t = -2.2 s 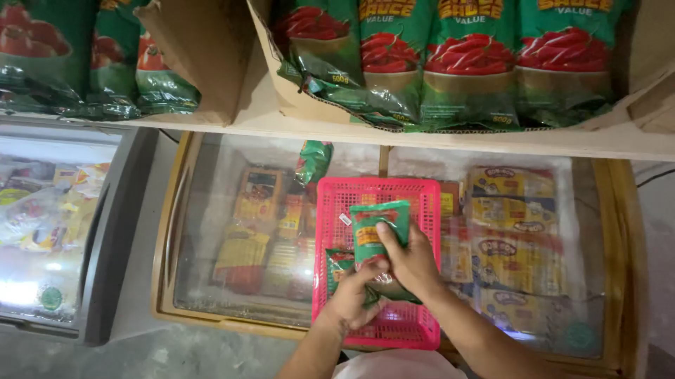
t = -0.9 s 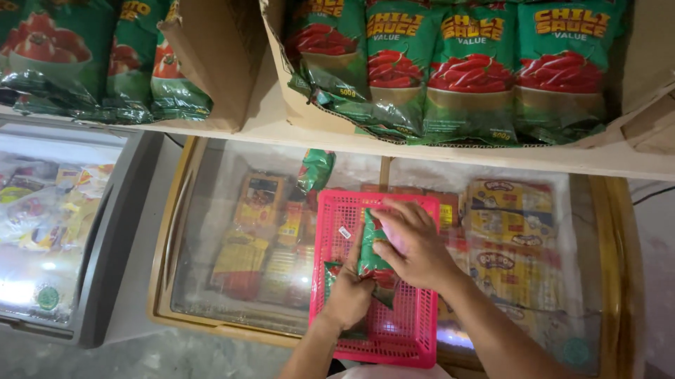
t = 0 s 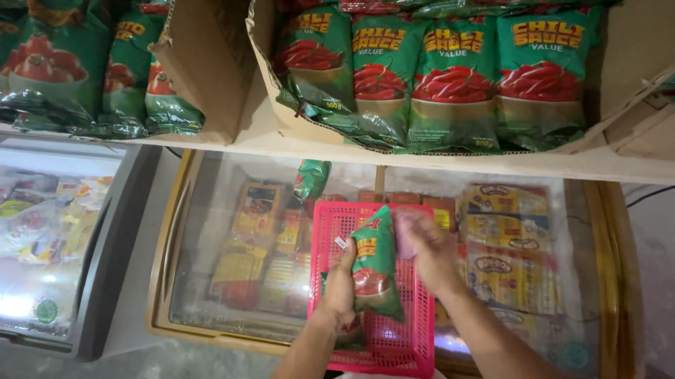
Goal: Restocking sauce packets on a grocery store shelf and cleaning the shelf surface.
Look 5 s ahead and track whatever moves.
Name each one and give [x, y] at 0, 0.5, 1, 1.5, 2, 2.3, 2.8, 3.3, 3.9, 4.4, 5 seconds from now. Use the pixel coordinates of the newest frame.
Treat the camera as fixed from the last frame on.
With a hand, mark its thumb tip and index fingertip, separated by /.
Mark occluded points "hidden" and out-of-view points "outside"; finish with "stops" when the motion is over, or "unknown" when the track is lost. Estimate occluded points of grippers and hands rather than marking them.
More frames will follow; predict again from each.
green chili sauce packet: [374, 263] [376, 259] [397, 240] [427, 125] outside outside outside outside outside stops
green chili sauce packet: [311, 180] [311, 180] [311, 180] [311, 180] [311, 180] [311, 180] [311, 180] [311, 180] [311, 180] [311, 180] [328, 158]
pink cleaning cloth: [406, 234] [425, 221] [455, 200] [510, 162] [507, 26] [492, 28] [486, 39] [492, 50] [404, 243] [382, 250] [381, 250]
left hand: [349, 240]/[378, 246] [352, 241]/[372, 234] [368, 183]/[392, 174] [401, 71]/[412, 68] outside outside outside outside [388, 215]/[389, 212] [322, 192]/[311, 175] [319, 170]/[323, 166]
right hand: [415, 217]/[410, 208] [394, 238]/[373, 242] [434, 238]/[397, 235] [491, 181]/[501, 151] [475, 32]/outside [468, 31]/outside [462, 42]/outside [466, 55]/[494, 4] [384, 244]/[384, 224] [366, 253]/[368, 243] [368, 255]/[368, 249]

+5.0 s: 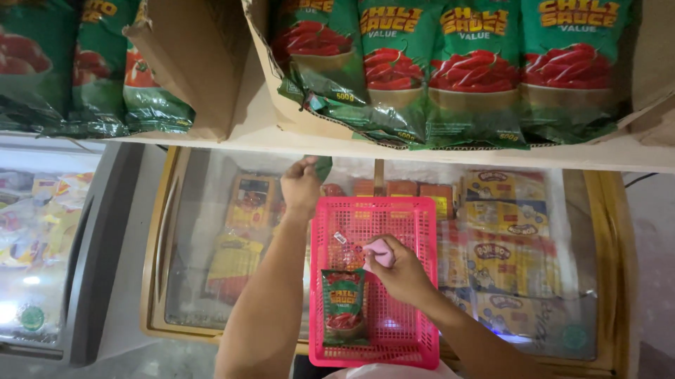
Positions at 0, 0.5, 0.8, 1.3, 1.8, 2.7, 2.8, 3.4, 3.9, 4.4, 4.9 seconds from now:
green chili sauce packet: [320, 167] [378, 219] [377, 229] [362, 269] [378, 303] [379, 268] [376, 273] [373, 293] [366, 257] [371, 247] [370, 267]
pink cleaning cloth: [380, 252] [394, 230] [403, 221] [400, 251] [372, 255] [402, 267] [387, 256] [389, 264] [390, 271] [412, 262] [429, 254]
left hand: [313, 166]/[317, 161] [375, 234]/[386, 220] [378, 253]/[381, 244] [360, 248]/[367, 245] [360, 255]/[371, 252] [369, 250]/[388, 246] [368, 248]/[389, 247] [370, 249]/[385, 246] [339, 231]/[366, 228] [366, 229]/[361, 215] [362, 224]/[366, 204]
right hand: [366, 257]/[365, 251] [418, 205]/[382, 211] [387, 229]/[385, 213] [384, 256]/[389, 237] [372, 265]/[364, 243] [383, 268]/[377, 267] [385, 258]/[381, 242] [379, 252]/[375, 233] [360, 285]/[374, 242] [396, 260]/[389, 241] [406, 257]/[408, 244]

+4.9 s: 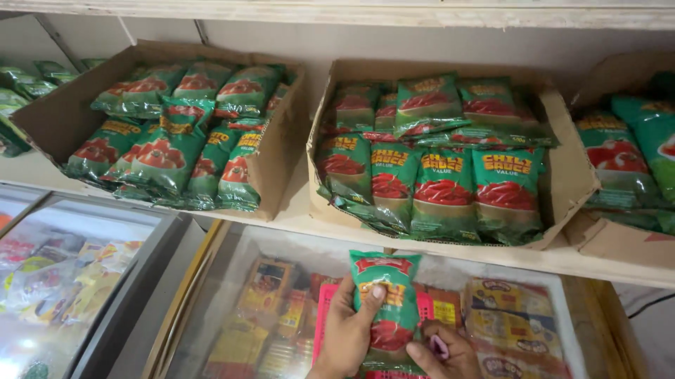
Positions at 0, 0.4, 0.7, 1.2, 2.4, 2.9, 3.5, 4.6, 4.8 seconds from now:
green chili sauce packet: [387, 314] [399, 241] [381, 103] [390, 99] [380, 113] stops
green chili sauce packet: [365, 378] [365, 378] [365, 378] [365, 378] [365, 378] outside [398, 342] [400, 319] [404, 313]
pink cleaning cloth: [439, 346] [475, 289] [443, 190] [437, 196] hidden hidden hidden [416, 340] [411, 345]
left hand: [381, 288]/[384, 274] [384, 202]/[388, 192] [381, 71]/[368, 62] [387, 66]/[368, 61] [389, 330]/[389, 324] [358, 367]/[354, 352] [383, 364]/[384, 351] [362, 316]/[372, 314] [391, 331]/[398, 326]
right hand: [416, 347]/[418, 335] [460, 291]/[456, 271] [433, 193]/[431, 175] [423, 196]/[424, 183] [373, 376]/[368, 360] outside/[377, 376] [397, 332]/[392, 335] [406, 341]/[398, 325] [410, 346]/[403, 326]

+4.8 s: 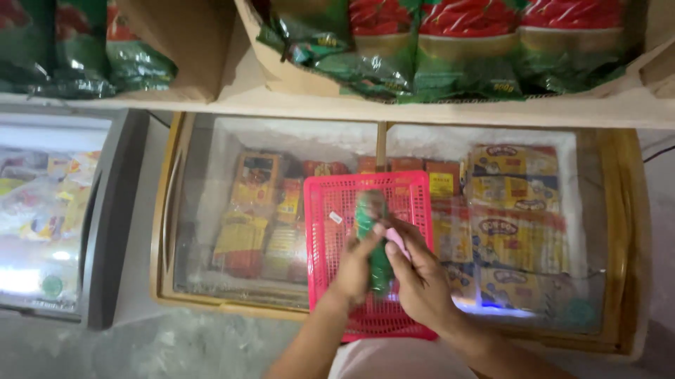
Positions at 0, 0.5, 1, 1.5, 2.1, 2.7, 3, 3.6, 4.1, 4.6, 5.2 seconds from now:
green chili sauce packet: [374, 244] [369, 257] [374, 246] [371, 218] [367, 234] [394, 246] [415, 217] outside outside outside outside
pink cleaning cloth: [397, 242] [382, 201] [395, 202] [397, 230] [420, 232] [445, 234] [483, 206] outside [482, 13] [517, 14] [537, 0]
left hand: [375, 228]/[384, 219] [355, 225]/[380, 222] [351, 214]/[385, 211] [346, 214]/[343, 191] [355, 205]/[376, 205] [389, 213]/[393, 202] [408, 179]/[418, 161] outside outside outside outside
right hand: [395, 244]/[388, 223] [380, 230]/[369, 202] [390, 226]/[378, 211] [387, 247]/[390, 219] [386, 245]/[378, 229] [424, 231]/[433, 207] [450, 200]/[469, 175] outside [422, 45]/outside [472, 5]/outside outside

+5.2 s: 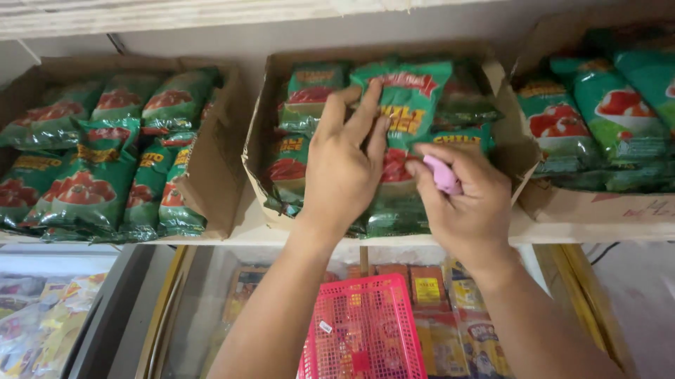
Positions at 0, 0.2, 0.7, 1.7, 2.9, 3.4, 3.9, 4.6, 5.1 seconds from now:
green chili sauce packet: [399, 126] [397, 109] [387, 122] [384, 145] stops
pink cleaning cloth: [442, 175] [418, 149] [419, 149] [398, 291] [406, 360] [400, 378] hidden hidden outside
left hand: [385, 119]/[377, 83] [387, 106]/[370, 56] [395, 129]/[361, 95] [389, 301]/[394, 271] [393, 365]/[396, 330] [387, 374]/[381, 357] outside outside outside
right hand: [410, 167]/[419, 148] [399, 144]/[411, 123] [407, 150]/[405, 121] [403, 277]/[402, 269] [410, 367]/[405, 360] [398, 375]/outside outside outside outside

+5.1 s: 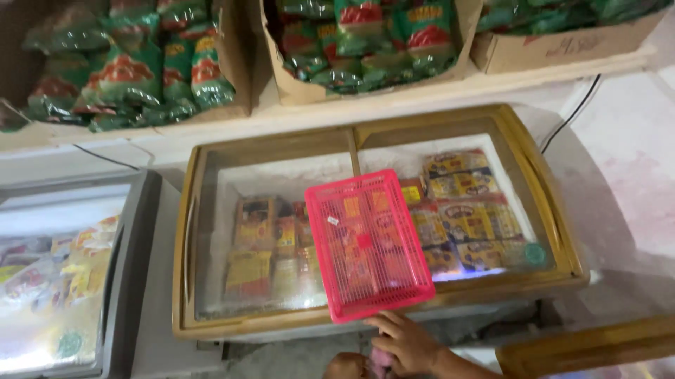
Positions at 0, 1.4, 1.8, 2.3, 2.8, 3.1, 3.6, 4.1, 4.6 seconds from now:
pink cleaning cloth: [381, 361] [400, 265] [393, 256] [350, 263] [306, 273] [298, 277] [279, 258] [237, 273] hidden
pink plastic basket: [366, 243] [359, 237] [356, 227] [318, 229] [280, 239] [277, 243] [267, 241] [245, 222] [268, 243]
left hand: [364, 358]/[373, 355] [340, 316]/[345, 315] [336, 308]/[338, 309] [299, 305]/[302, 306] [263, 313]/[269, 312] [255, 313]/[262, 313] [252, 315]/[254, 322] [240, 263]/[256, 256] [231, 286]/[227, 294]
right hand: [386, 359]/[375, 346] [397, 266]/[396, 255] [392, 260]/[392, 252] [349, 265]/[350, 256] [303, 274]/[306, 265] [295, 279]/[297, 273] [267, 259]/[278, 255] [229, 263]/[232, 249] [310, 255]/[323, 237]

